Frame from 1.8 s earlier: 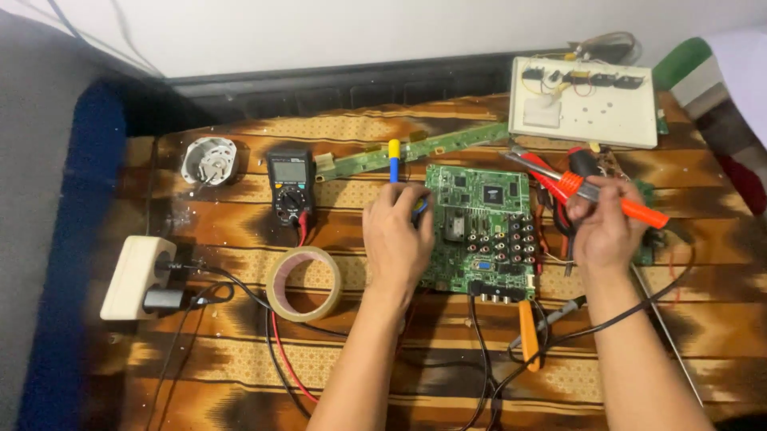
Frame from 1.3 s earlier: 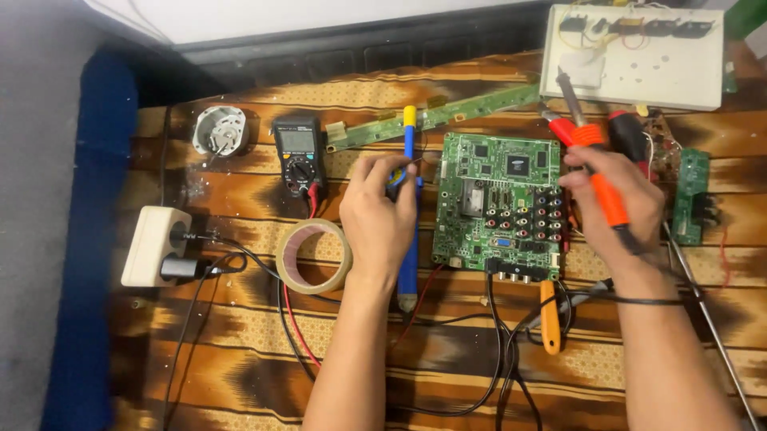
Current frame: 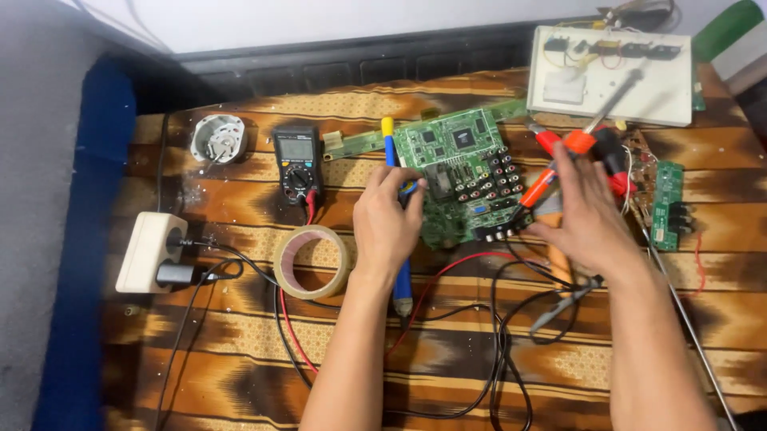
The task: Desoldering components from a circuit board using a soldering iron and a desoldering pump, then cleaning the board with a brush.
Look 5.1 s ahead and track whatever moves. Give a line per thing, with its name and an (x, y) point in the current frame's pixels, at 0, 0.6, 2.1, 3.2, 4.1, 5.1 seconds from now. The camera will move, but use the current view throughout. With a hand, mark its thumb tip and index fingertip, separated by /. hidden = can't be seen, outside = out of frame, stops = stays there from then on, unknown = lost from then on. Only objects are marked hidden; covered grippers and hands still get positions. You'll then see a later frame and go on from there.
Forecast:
orange soldering iron: (573, 147) (539, 157) (607, 186) (593, 192) stops
large green circuit board: (463, 177) (459, 165) (472, 163) stops
small blue and yellow solder spool: (409, 190) (402, 188) (458, 208) (455, 214) stops
left hand: (422, 183)/(421, 180) (416, 183)/(413, 177) (467, 203)/(463, 200) (462, 212)/(458, 209) stops
right hand: (528, 233)/(556, 142) (519, 214)/(518, 163) (651, 162)/(619, 181) (631, 168)/(600, 187) stops

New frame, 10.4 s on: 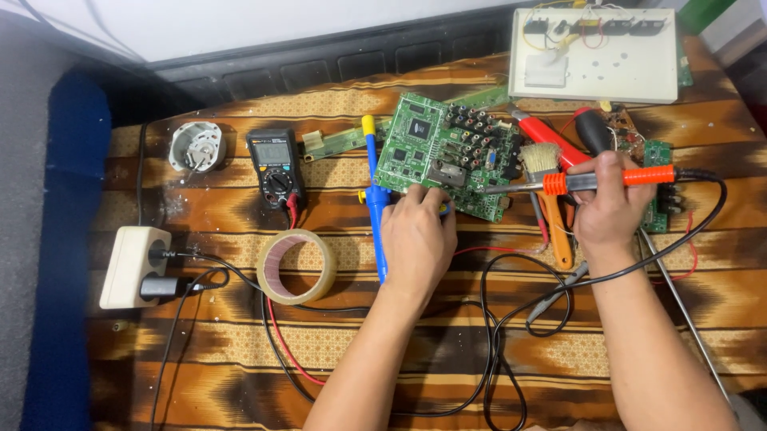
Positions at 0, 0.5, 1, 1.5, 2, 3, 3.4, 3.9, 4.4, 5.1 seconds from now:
orange soldering iron: (573, 183) (574, 183) (574, 182) (573, 184) (572, 183) (573, 182) (573, 183) (615, 177) (520, 248) (547, 292)
small blue and yellow solder spool: (443, 208) (444, 209) (445, 208) (446, 210) (447, 210) (445, 208) (446, 208) (431, 201) (459, 249) (421, 203)
left hand: (449, 207)/(444, 203) (448, 207)/(445, 202) (448, 208)/(445, 202) (450, 207)/(445, 203) (449, 207)/(445, 203) (449, 205)/(445, 203) (450, 207)/(447, 202) (445, 191)/(441, 191) (486, 252)/(492, 239) (439, 200)/(435, 195)
right hand: (609, 158)/(581, 176) (609, 158)/(578, 176) (612, 158)/(581, 178) (608, 158)/(578, 176) (608, 159)/(579, 174) (609, 159)/(578, 173) (609, 158)/(577, 175) (672, 164)/(625, 176) (499, 255)/(507, 233) (560, 310)/(560, 281)

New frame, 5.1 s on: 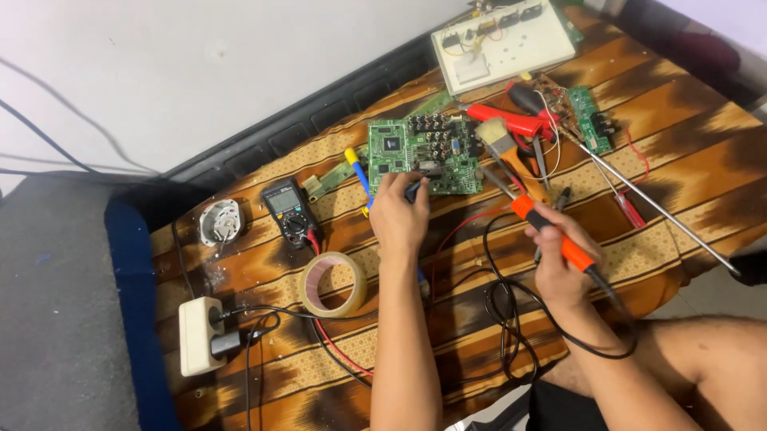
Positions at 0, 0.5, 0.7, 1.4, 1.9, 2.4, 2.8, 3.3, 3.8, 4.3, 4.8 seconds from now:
orange soldering iron: (535, 217) (505, 223) (506, 221) (504, 220) (506, 220) (505, 220) (506, 218) (502, 222) (493, 226) stops
small blue and yellow solder spool: (413, 190) (424, 192) (424, 193) (424, 193) (424, 192) (425, 192) (426, 191) (429, 192) stops
right hand: (549, 225)/(541, 205) (512, 227)/(507, 210) (513, 224)/(506, 211) (513, 226)/(504, 212) (515, 224)/(507, 210) (513, 225)/(505, 210) (514, 223)/(507, 209) (508, 228)/(503, 212) (496, 239)/(496, 219) (486, 246)/(491, 220) (492, 242)/(494, 222)

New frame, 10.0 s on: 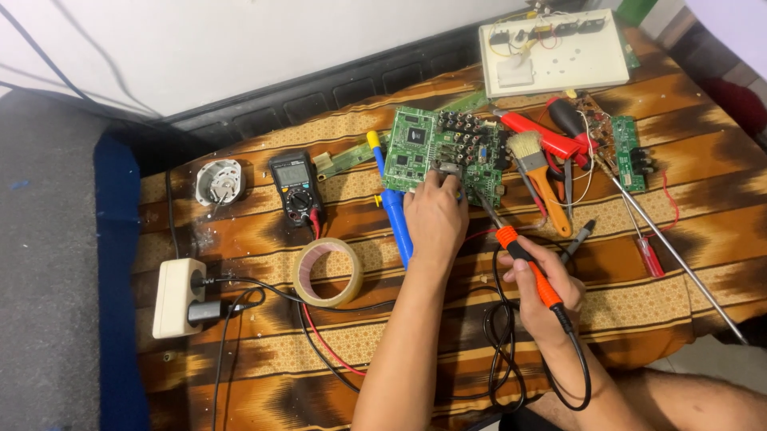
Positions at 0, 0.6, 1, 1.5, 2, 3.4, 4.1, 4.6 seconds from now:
orange soldering iron: (514, 248) (514, 247) (512, 249) (514, 248) (514, 249) (541, 220) (525, 142) (595, 144)
small blue and yellow solder spool: (459, 193) (459, 193) (460, 194) (450, 191) (451, 191) (442, 204) (458, 200) (444, 199)
left hand: (461, 196)/(455, 190) (462, 199)/(456, 191) (463, 201)/(456, 192) (457, 191)/(451, 188) (457, 193)/(450, 190) (465, 202)/(463, 196) (479, 191)/(465, 181) (457, 184)/(450, 187)
right hand: (520, 259)/(517, 239) (522, 259)/(519, 240) (519, 260)/(516, 242) (521, 261)/(518, 242) (522, 261)/(518, 242) (536, 245)/(537, 222) (510, 161)/(520, 143) (635, 120)/(606, 142)

